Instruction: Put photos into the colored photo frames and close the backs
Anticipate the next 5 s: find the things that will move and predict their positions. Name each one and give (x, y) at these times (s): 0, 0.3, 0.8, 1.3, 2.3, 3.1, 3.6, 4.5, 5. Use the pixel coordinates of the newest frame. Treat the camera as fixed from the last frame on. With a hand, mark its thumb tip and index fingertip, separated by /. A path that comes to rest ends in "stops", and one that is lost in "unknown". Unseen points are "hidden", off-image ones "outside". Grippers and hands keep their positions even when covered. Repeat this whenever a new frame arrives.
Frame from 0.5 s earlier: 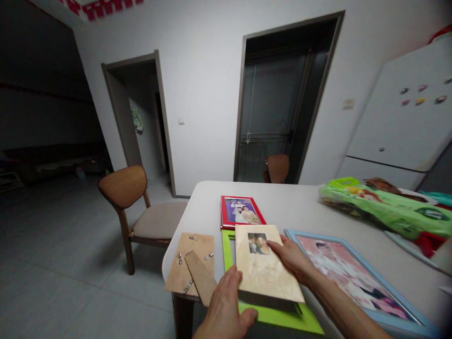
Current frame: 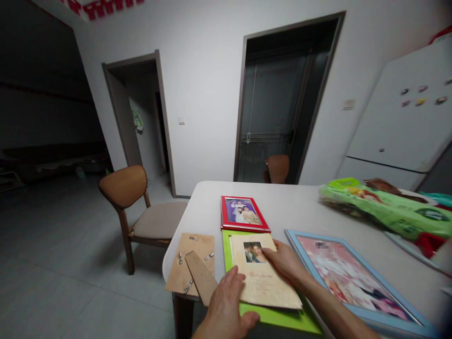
green photo frame: (261, 277) (261, 275) (260, 275) (260, 275) (261, 270) (257, 267) (256, 266) (259, 275) (259, 278)
brown backing board with stand: (194, 266) (194, 266) (194, 266) (200, 260) (259, 269) (257, 265) (255, 264) (256, 274) (257, 275)
left hand: (253, 322)/(243, 277) (262, 335)/(247, 283) (224, 324)/(222, 273) (186, 289)/(188, 266) (264, 329)/(252, 284) (259, 323)/(252, 288) (258, 324)/(249, 284) (259, 338)/(246, 284) outside/(262, 298)
right hand: (262, 247)/(259, 243) (261, 248)/(266, 248) (239, 261)/(236, 250) (208, 284)/(202, 261) (277, 268)/(269, 261) (269, 299)/(257, 297) (257, 281)/(246, 273) (243, 239)/(245, 243) (254, 239)/(254, 246)

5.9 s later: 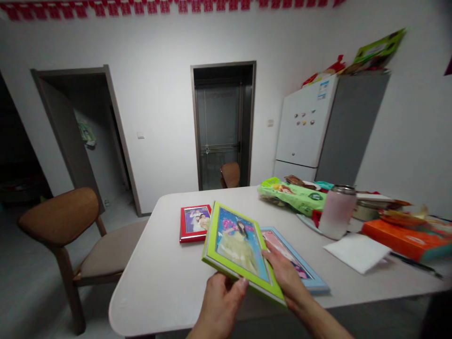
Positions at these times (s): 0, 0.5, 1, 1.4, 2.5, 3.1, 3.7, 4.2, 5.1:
green photo frame: (239, 247) (278, 253) (267, 253) (272, 257) stops
photo of a woman with cream backing paper: (239, 245) (278, 251) (267, 251) (272, 255) stops
large red photo frame: (196, 222) (196, 222) (196, 222) (199, 224) (204, 284) stops
brown backing board with stand: hidden hidden hidden hidden (193, 284) (190, 286) (188, 286) (178, 286) (189, 286)
left hand: (248, 279)/(249, 275) (284, 287)/(274, 285) (217, 257)/(215, 244) (197, 253)/(197, 238) (180, 292)/(173, 265) stops
right hand: (259, 248)/(253, 237) (294, 247)/(292, 236) (263, 240)/(260, 233) (218, 233)/(220, 231) (189, 335)/(173, 314) (219, 272)/(215, 274) (184, 286)/(182, 289) (207, 309)/(193, 307) (198, 265)/(196, 256)

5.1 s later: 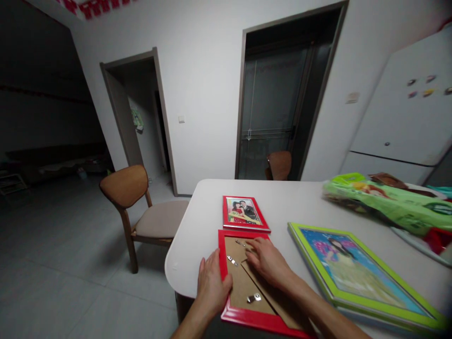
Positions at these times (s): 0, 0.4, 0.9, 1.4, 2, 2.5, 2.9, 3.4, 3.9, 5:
large red photo frame: (257, 277) (261, 276) (263, 278) (261, 274) (265, 268) (264, 272) stops
purple photo with cream backing paper: hidden hidden (261, 273) (260, 271) (254, 256) (220, 261) (221, 262) (220, 262) (239, 254) (260, 271)
brown backing board with stand: (254, 274) (260, 274) (214, 262) (203, 265) (194, 265) (194, 265) (194, 265) (194, 265) (194, 265) (199, 270)
left hand: (227, 274)/(221, 249) (232, 271)/(223, 248) (197, 247)/(197, 251) (186, 257)/(182, 247) (275, 292)/(280, 260) (197, 274)/(195, 255) (197, 278)/(197, 260) (228, 299)/(226, 265) (231, 253)/(232, 243) (210, 306)/(205, 262)
right hand: (249, 253)/(245, 244) (265, 276)/(255, 260) (267, 259)/(263, 247) (282, 265)/(279, 246) (276, 250)/(280, 232) (283, 260)/(281, 246) (284, 262)/(281, 248) (236, 258)/(229, 249) (253, 249)/(246, 242) (258, 251)/(258, 245)

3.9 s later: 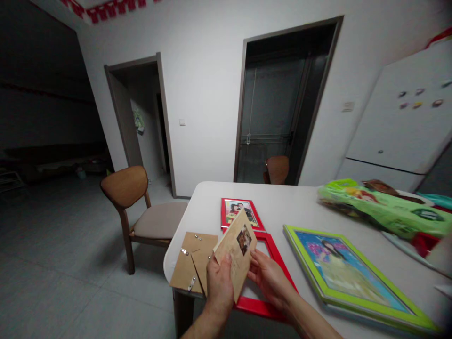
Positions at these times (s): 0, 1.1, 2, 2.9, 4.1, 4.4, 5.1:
purple photo with cream backing paper: (236, 252) (255, 270) hidden hidden hidden hidden hidden
brown backing board with stand: (196, 264) (198, 264) (258, 267) (256, 266) (254, 266) (253, 267) (252, 269)
left hand: (228, 251)/(229, 242) (207, 301)/(203, 260) (254, 304)/(247, 273) (261, 323)/(248, 277) (258, 326)/(247, 278) (256, 327)/(246, 290) (256, 330)/(245, 301)
right hand: (249, 248)/(243, 241) (254, 251)/(253, 245) (280, 290)/(266, 272) (270, 267)/(265, 261) (264, 310)/(254, 307) (243, 265)/(233, 259) (243, 241)/(243, 244)

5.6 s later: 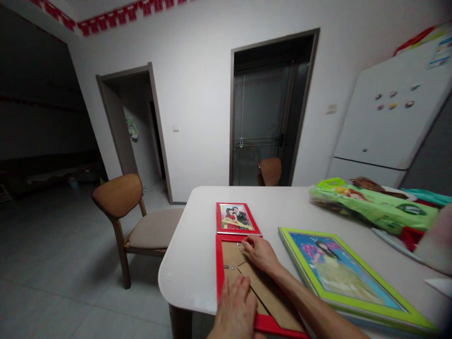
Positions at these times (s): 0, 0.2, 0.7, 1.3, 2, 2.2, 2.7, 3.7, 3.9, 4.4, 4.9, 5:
large red photo frame: (252, 280) (250, 277) (285, 246) (336, 264) (344, 268) stops
purple photo with cream backing paper: hidden hidden (285, 245) (336, 262) (344, 266) stops
small red photo frame: (236, 218) (236, 218) (236, 218) (236, 218) (242, 255) (246, 273) (225, 249) (238, 267) stops
photo of a couple with white back: (236, 217) (236, 217) (236, 217) (236, 217) (243, 253) (248, 271) hidden hidden hidden hidden hidden hidden
small brown backing board with stand: hidden hidden hidden hidden hidden hidden (233, 252) (236, 267) (236, 266) stops
left hand: outside/(258, 303) (261, 336)/(261, 301) (291, 259)/(264, 233) (325, 293)/(310, 266) (265, 305)/(250, 265) (275, 331)/(273, 315) (220, 259)/(211, 236) (229, 302)/(228, 290) (227, 301)/(225, 296) (225, 299)/(225, 295) (226, 299)/(227, 292) (226, 300)/(227, 290)
right hand: (244, 241)/(244, 247) (273, 244)/(267, 241) (312, 257)/(305, 243) (373, 263)/(356, 252) (275, 269)/(268, 250) (275, 270)/(269, 253) (248, 265)/(242, 248) (255, 263)/(250, 263) (252, 258)/(250, 260) (237, 289)/(232, 291) unknown

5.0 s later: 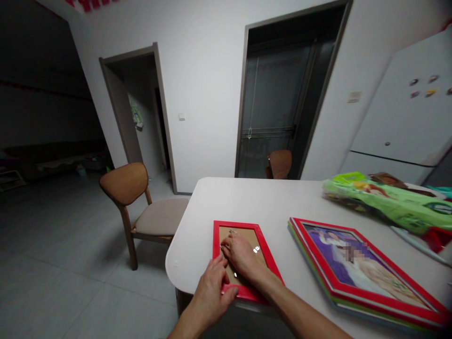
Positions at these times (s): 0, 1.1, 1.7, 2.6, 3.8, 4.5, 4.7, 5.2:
small red photo frame: (244, 258) (244, 259) (247, 261) (260, 259) (254, 265) (258, 266) stops
photo of a couple with white back: hidden hidden (245, 259) (251, 250) (220, 255) (220, 235) (239, 251) (255, 257)
small brown backing board with stand: (243, 257) (242, 257) (197, 257) stops
left hand: (234, 289)/(235, 279) (233, 289)/(230, 262) (184, 252)/(183, 242) (244, 274)/(234, 244) (195, 267)/(195, 250) (217, 249)/(217, 237) (227, 251)/(223, 240) (239, 282)/(234, 255)
right hand: (223, 246)/(223, 250) (250, 260)/(243, 247) (261, 252)/(259, 242) (270, 244)/(275, 225) (263, 255)/(260, 241) (240, 240)/(237, 235) (255, 246)/(247, 236) (268, 244)/(261, 236)

